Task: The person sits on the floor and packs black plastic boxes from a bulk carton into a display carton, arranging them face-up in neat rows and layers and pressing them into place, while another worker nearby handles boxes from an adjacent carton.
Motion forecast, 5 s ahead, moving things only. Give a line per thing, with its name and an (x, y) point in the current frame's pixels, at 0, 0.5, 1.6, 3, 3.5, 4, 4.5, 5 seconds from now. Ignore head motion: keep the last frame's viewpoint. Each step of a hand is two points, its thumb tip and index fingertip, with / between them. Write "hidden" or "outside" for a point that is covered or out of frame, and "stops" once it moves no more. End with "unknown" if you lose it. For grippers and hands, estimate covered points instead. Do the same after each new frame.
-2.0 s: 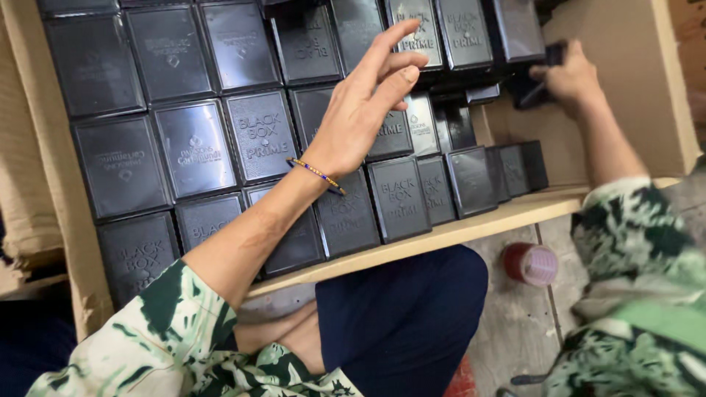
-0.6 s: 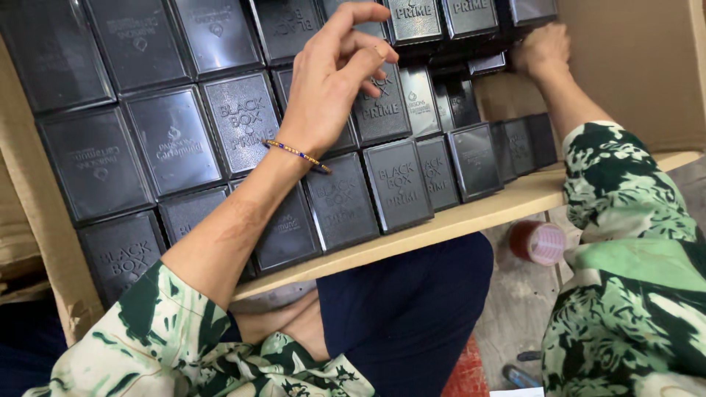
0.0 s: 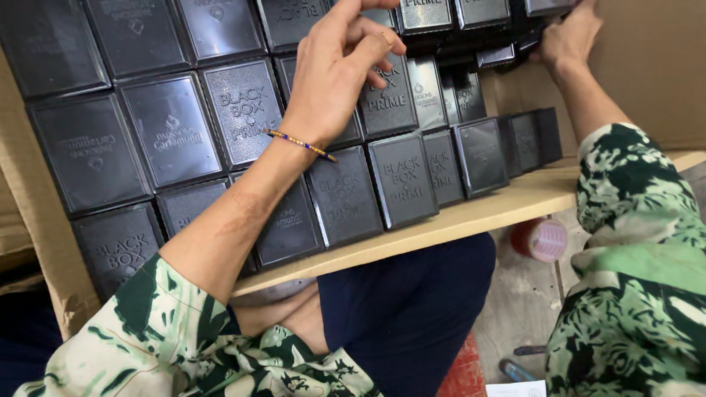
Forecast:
black plastic box: hidden hidden hidden outside outside (527, 34) (523, 39) hidden
left hand: (382, 34)/outside (375, 29)/(381, 17) (373, 33)/(379, 23) outside outside outside outside outside
right hand: (552, 10)/outside (545, 30)/(579, 7) (536, 20)/(553, 30) outside outside (533, 24)/(558, 13) outside outside

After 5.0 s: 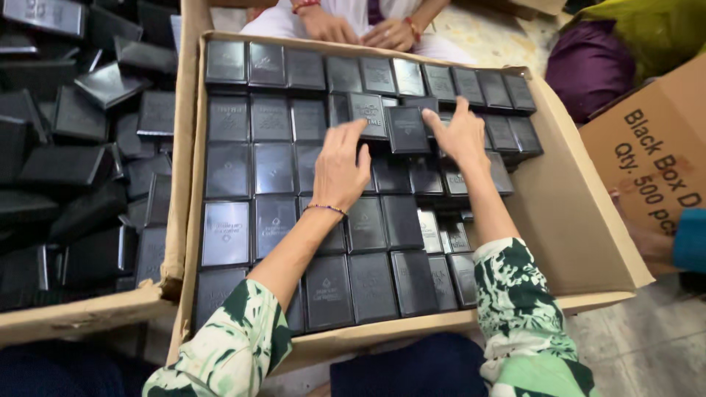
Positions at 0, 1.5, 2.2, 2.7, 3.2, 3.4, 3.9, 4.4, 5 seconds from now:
black plastic box: (408, 130) (486, 216) (489, 213) hidden hidden hidden hidden hidden hidden
black plastic box: hidden (394, 164) (394, 164) (394, 164) (521, 164) (520, 186) hidden hidden hidden
black plastic box: hidden (467, 148) (467, 148) (467, 148) (467, 148) (467, 148) (467, 148) (532, 133) hidden
black plastic box: (367, 116) (361, 125) (359, 124) (357, 111) (344, 105) (346, 106) (353, 108) (397, 127) (419, 148)
left hand: (363, 146)/(362, 119) (352, 154)/(358, 128) (353, 151)/(357, 127) (365, 128)/(333, 90) (365, 138)/(352, 95) (363, 138)/(352, 95) (366, 130)/(352, 88) (399, 152)/(384, 107) (414, 167)/(405, 139)
right hand: (426, 112)/(462, 97) (482, 201)/(478, 196) (496, 214)/(499, 219) (450, 152)/(459, 148) (506, 176)/(535, 167) (512, 193)/(538, 174) (522, 151)/(524, 149) (513, 157)/(541, 146) (522, 162)/(515, 155)

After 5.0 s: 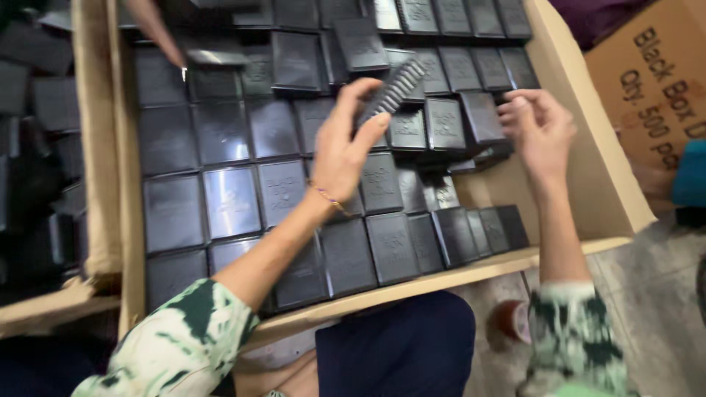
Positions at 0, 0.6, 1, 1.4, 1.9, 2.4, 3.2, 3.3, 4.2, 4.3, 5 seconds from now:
black plastic box: (392, 94) (555, 96) (499, 152) (498, 151) hidden hidden hidden hidden hidden hidden hidden
black plastic box: hidden (289, 73) (289, 73) (289, 73) (289, 73) (289, 73) (289, 73) (289, 73) (256, 74) (320, 39) hidden
black plastic box: hidden hidden (189, 51) (189, 51) (189, 51) (189, 51) (189, 51) (189, 51) (196, 46) (194, 45) outside
black plastic box: (482, 117) (482, 117) (482, 117) (482, 117) (489, 117) (500, 129) (502, 127) (502, 127) hidden hidden hidden
left hand: (385, 118)/(376, 84) (435, 181)/(455, 139) (407, 166)/(426, 133) (367, 125)/(382, 100) (257, 67)/(226, 33) (213, 85)/(158, 44) (216, 85)/(155, 44) (216, 82)/(153, 45) (246, 73)/(185, 35) (233, 66)/(170, 27) (298, 38)/(259, 16)
right hand: (515, 102)/(507, 94) (533, 114)/(575, 83) (499, 142)/(507, 122) (493, 148)/(520, 134) (488, 139)/(507, 118) (514, 121)/(511, 121) (463, 171)/(446, 167) (471, 169)/(451, 166) (322, 96)/(282, 40) (353, 86)/(351, 16) (482, 68)/(485, 51)

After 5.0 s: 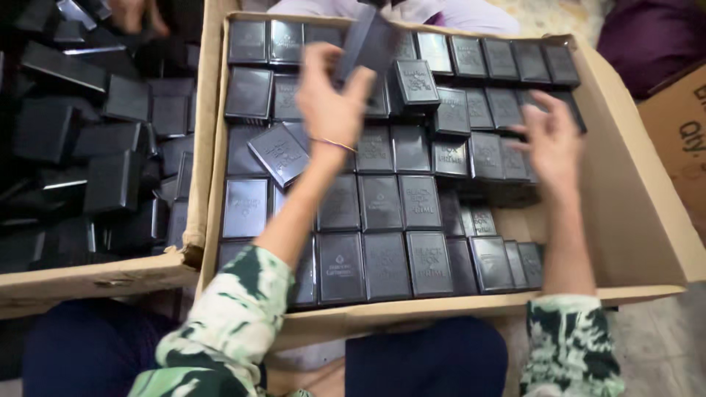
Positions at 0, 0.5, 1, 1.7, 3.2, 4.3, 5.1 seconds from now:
black plastic box: (416, 82) (426, 95) (419, 83) (313, 131) (570, 150) hidden hidden
black plastic box: (370, 44) (588, 139) (551, 156) hidden hidden hidden hidden
left hand: (365, 75)/(336, 56) (448, 125)/(438, 70) (442, 113)/(428, 47) (326, 166)/(296, 106) (298, 261)/(297, 249) (308, 255)/(303, 248) (307, 254)/(304, 248)
right hand: (529, 110)/(532, 95) (563, 152)/(597, 137) (545, 163)/(562, 155) (305, 148)/(320, 114) (578, 140)/(603, 126) (531, 144)/(553, 141) (512, 105)/(523, 98)

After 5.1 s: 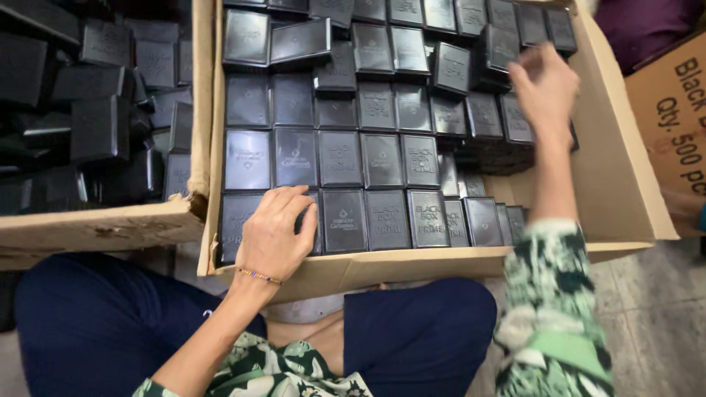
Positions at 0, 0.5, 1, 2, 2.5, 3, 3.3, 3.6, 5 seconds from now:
black plastic box: (300, 42) (300, 42) (300, 42) (300, 42) (314, 32) outside (284, 24) (297, 30) (287, 34)
black plastic box: (502, 50) (552, 118) (568, 123) (568, 123) hidden hidden hidden hidden hidden
black plastic box: (489, 73) (489, 73) (489, 57) (446, 50) (442, 50) (442, 50) (442, 50) (442, 50) hidden
black plastic box: (335, 68) (335, 68) (335, 68) (335, 68) (335, 68) (335, 68) (335, 68) (335, 68) (332, 119)
left hand: (310, 208)/(307, 202) (309, 213)/(307, 206) (304, 209)/(303, 203) (312, 207)/(309, 203) (316, 72)/(308, 23) (290, 62)/(280, 17) (291, 51)/(276, 16) (301, 60)/outside (325, 137)/(345, 103)
right hand: (513, 68)/(524, 61) (548, 127)/(563, 121) (478, 65)/(505, 48) (444, 54)/(454, 34) (340, 70)/(332, 8) (327, 23)/outside (283, 41)/(312, 25) (306, 53)/(314, 19) (338, 125)/(334, 98)

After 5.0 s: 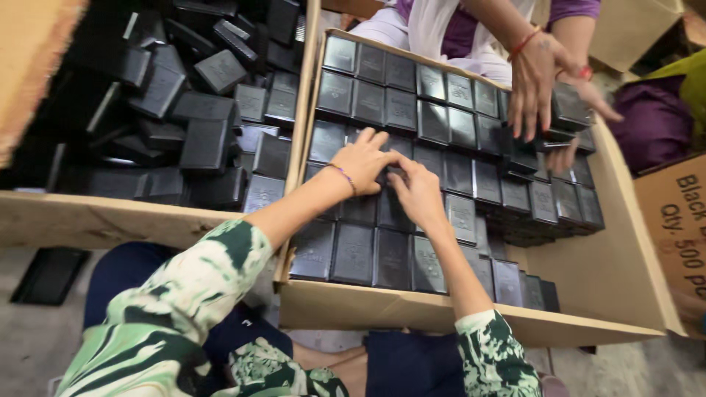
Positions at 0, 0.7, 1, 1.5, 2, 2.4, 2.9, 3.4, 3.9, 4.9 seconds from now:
black plastic box: (571, 105) (548, 98) (378, 143) (406, 168) (401, 155) (401, 149) (399, 147) (399, 147) (399, 147) hidden
black plastic box: hidden hidden (537, 127) (537, 127) (527, 120) (432, 156) (436, 163) stops
black plastic box: hidden hidden hidden hidden hidden (532, 128) (495, 134) (460, 165) (462, 171) (462, 171)
left hand: (373, 185)/(396, 160) (338, 168)/(346, 128) (336, 165)/(343, 124) (379, 174)/(392, 135) (375, 171)/(377, 140) (410, 173)/(412, 148) (415, 182)/(427, 157) (411, 181)/(418, 162) stops
right hand: (390, 177)/(391, 155) (534, 113)/(563, 87) (379, 150)/(390, 132) (392, 179)/(404, 153) (509, 123)/(541, 94) (417, 167)/(438, 144) (473, 144)/(491, 112) (447, 179)/(461, 157) (514, 152)/(532, 128) (506, 147)/(524, 135)

